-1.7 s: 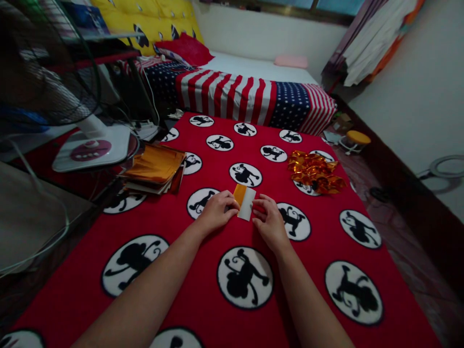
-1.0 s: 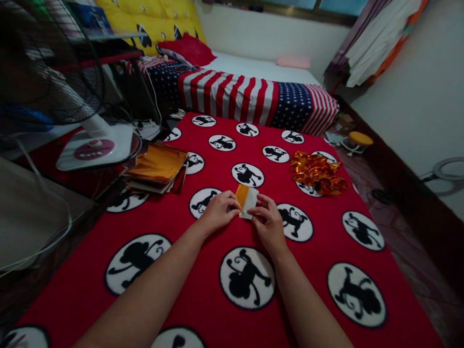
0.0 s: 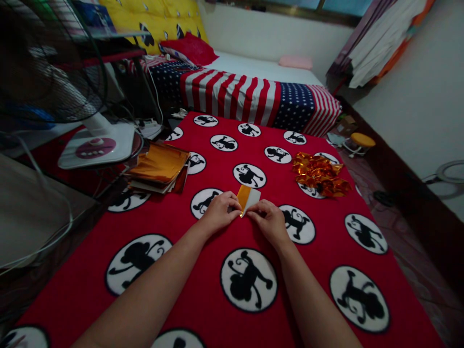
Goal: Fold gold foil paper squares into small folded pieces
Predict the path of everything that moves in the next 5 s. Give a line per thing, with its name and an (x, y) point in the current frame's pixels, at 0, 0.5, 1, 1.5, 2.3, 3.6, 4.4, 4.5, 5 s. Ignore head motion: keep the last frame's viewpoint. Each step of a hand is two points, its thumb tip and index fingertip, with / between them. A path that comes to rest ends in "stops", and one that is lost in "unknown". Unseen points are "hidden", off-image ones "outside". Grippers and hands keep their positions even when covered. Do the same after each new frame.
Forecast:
right hand: (249, 212)/(247, 213) (248, 209)/(251, 213) (249, 209)/(249, 211) (249, 209)/(249, 211) (248, 210)/(251, 212) (249, 209)/(250, 211) (255, 206)/(257, 206) stops

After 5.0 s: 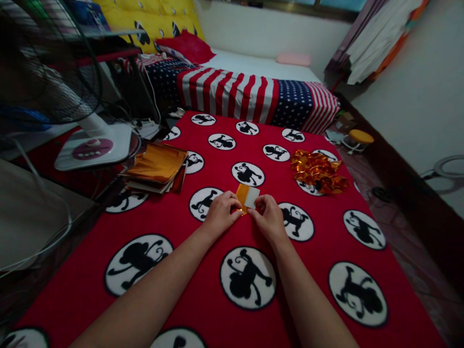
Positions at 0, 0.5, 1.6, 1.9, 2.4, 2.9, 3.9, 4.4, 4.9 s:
gold foil paper square with white backing: (246, 198) (247, 198) (247, 198) (246, 198) (246, 197) (243, 197) (251, 196) (243, 212) (241, 220)
left hand: (242, 211)/(243, 210) (242, 211)/(242, 210) (235, 213)/(244, 210) (238, 209)/(244, 211) (239, 210)/(243, 211) (237, 211)/(239, 203) (234, 193)/(234, 189) (234, 197)/(234, 194) (232, 203)/(239, 202)
right hand: (256, 208)/(257, 205) (259, 205)/(260, 202) (251, 207)/(258, 207) (251, 207)/(257, 207) (249, 211)/(251, 213) (245, 202)/(252, 187) (261, 197)/(267, 198) (257, 207)/(259, 210) (254, 216)/(253, 216)

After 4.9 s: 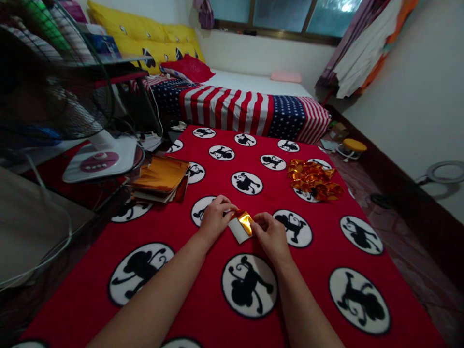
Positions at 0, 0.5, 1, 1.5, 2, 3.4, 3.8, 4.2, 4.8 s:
gold foil paper square with white backing: (241, 227) (240, 230) (236, 235) (239, 232) stops
left hand: (232, 211)/(238, 209) (233, 214)/(241, 215) (242, 220)/(248, 225) (240, 230)/(246, 229) (236, 243)/(234, 243) (234, 244)/(229, 247) (232, 243)/(230, 243) (233, 238)/(235, 239) (233, 243)/(235, 242)
right hand: (253, 223)/(252, 223) (254, 233)/(248, 230) (244, 242)/(238, 246) (246, 241)/(242, 243) (245, 239)/(245, 245) stops

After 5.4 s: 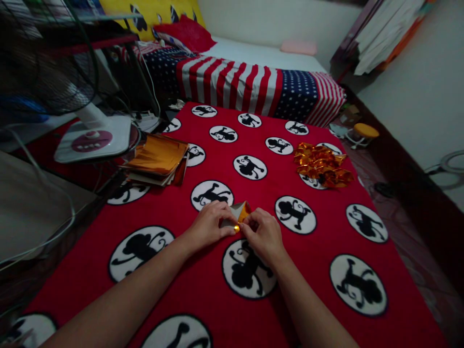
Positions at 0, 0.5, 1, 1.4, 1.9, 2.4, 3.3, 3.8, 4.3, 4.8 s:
left hand: (237, 232)/(238, 226) (237, 232)/(240, 226) (239, 230)/(239, 225) (238, 229)/(240, 225) (235, 234)/(240, 226) (237, 228)/(239, 225) (235, 233)/(239, 227) (233, 232)/(242, 229) (233, 231)/(241, 228) (232, 233)/(244, 216)
right hand: (244, 224)/(246, 228) (243, 224)/(246, 229) (248, 226)/(250, 227) (254, 226)/(251, 224) (245, 235)/(239, 230) (245, 235)/(240, 233) (246, 226)/(246, 209) (245, 226)/(243, 209) (251, 219)/(244, 209) (251, 212)/(247, 210)

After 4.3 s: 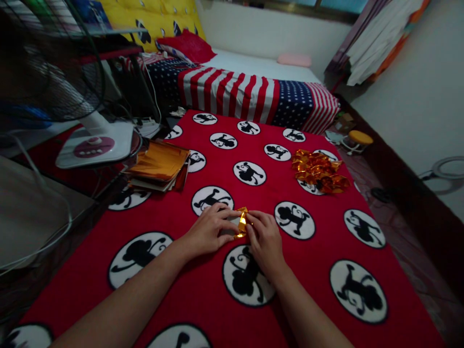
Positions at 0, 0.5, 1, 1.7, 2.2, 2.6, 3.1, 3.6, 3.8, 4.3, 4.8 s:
gold foil paper square with white backing: (240, 222) (240, 224) (239, 224) (239, 223) (240, 223) (242, 223) (242, 224) (244, 223) (244, 224) (240, 231) (246, 231)
left hand: (233, 237)/(241, 234) (232, 239)/(244, 222) (232, 239)/(245, 222) (231, 238)/(245, 223) (231, 238)/(243, 227) (232, 238)/(241, 229) (232, 238)/(242, 228) (244, 238)/(249, 224) (238, 234)/(253, 225) (228, 239)/(241, 229) (238, 251)/(248, 243)
right hand: (251, 225)/(244, 215) (251, 218)/(247, 216) (248, 219)/(244, 218) (250, 221)/(242, 218) (251, 224)/(242, 218) (252, 214)/(249, 214) (245, 204)/(250, 207) (254, 240)/(247, 235) (248, 248)/(245, 234) (251, 239)/(247, 239) (256, 247)/(249, 242)

